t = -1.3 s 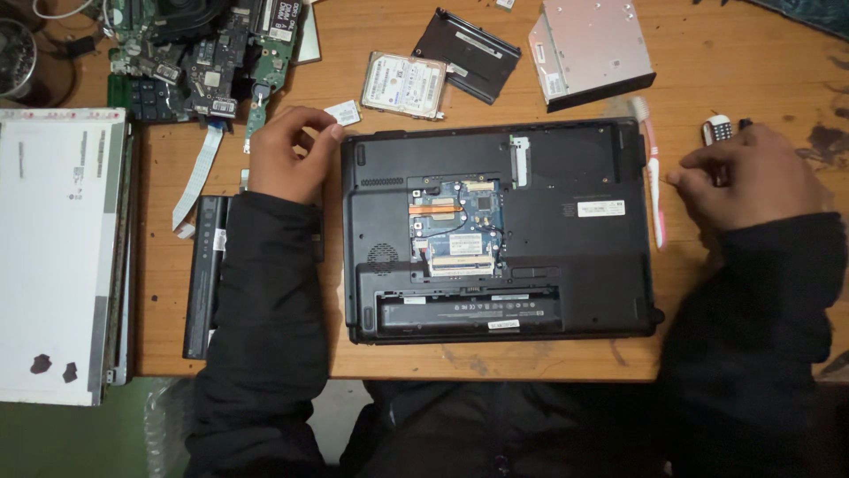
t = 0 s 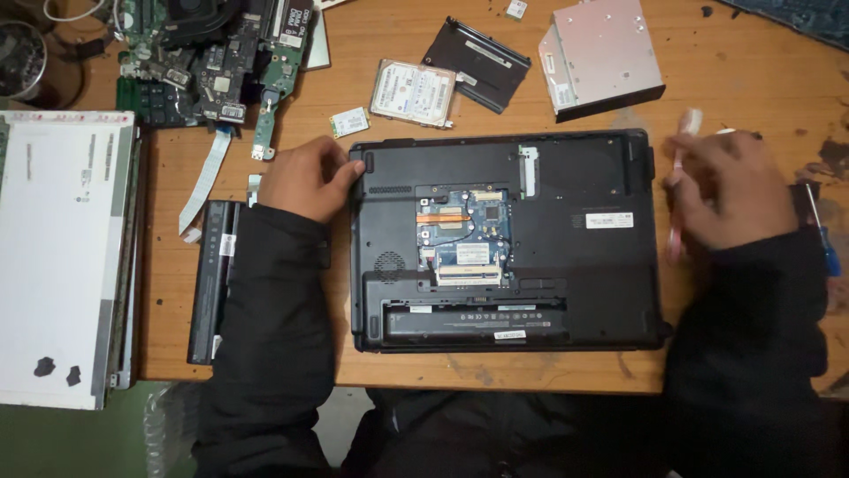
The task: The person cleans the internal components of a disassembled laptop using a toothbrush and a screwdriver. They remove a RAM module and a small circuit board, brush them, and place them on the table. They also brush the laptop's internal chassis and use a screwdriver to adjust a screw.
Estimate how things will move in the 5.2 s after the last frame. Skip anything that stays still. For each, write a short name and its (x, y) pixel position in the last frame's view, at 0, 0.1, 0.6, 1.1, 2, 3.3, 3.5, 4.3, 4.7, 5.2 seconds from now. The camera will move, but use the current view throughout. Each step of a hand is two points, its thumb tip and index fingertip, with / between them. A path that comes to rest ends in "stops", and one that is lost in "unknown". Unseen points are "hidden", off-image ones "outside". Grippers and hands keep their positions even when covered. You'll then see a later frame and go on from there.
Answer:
pink and white toothbrush: (677, 183) (714, 214) stops
left hand: (361, 166)/(340, 168) (365, 158)/(351, 133) (430, 164)/(432, 137) (485, 159)/(498, 135) (478, 157)/(496, 148) (348, 279)/(340, 237) (332, 284)/(336, 235) (314, 235)/(338, 188) (312, 219)/(337, 171) (387, 229)/(337, 175)
right hand: (676, 179)/(678, 150) (666, 186)/(671, 155) (668, 190)/(668, 158) (670, 187)/(669, 165) (672, 180)/(671, 170) (651, 279)/(662, 235) (646, 293)/(670, 243) (616, 290)/(663, 236) (612, 292)/(658, 237) (602, 299)/(657, 229)

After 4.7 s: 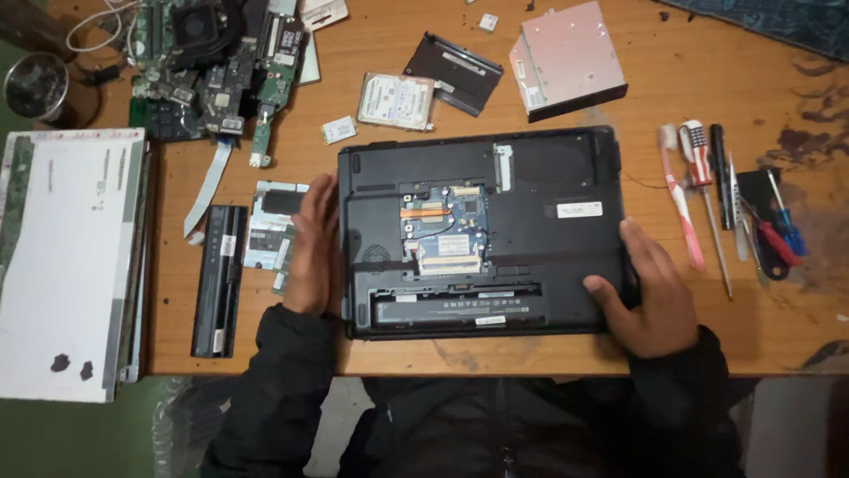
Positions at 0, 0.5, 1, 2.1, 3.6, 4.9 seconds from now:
black laptop with open underside panels: (483, 234) (474, 236) (481, 225) (518, 259) (503, 236) (476, 246)
left hand: (299, 220)/(324, 180) (372, 230)/(325, 184) (371, 248)/(316, 174) (260, 302)/(249, 259) (301, 277)/(279, 199) (338, 233)/(344, 181)
right hand: (588, 280)/(627, 225) (580, 288)/(625, 218) (632, 256)/(643, 185) (733, 316)/(731, 274) (697, 216)/(744, 169) (588, 211)/(619, 175)

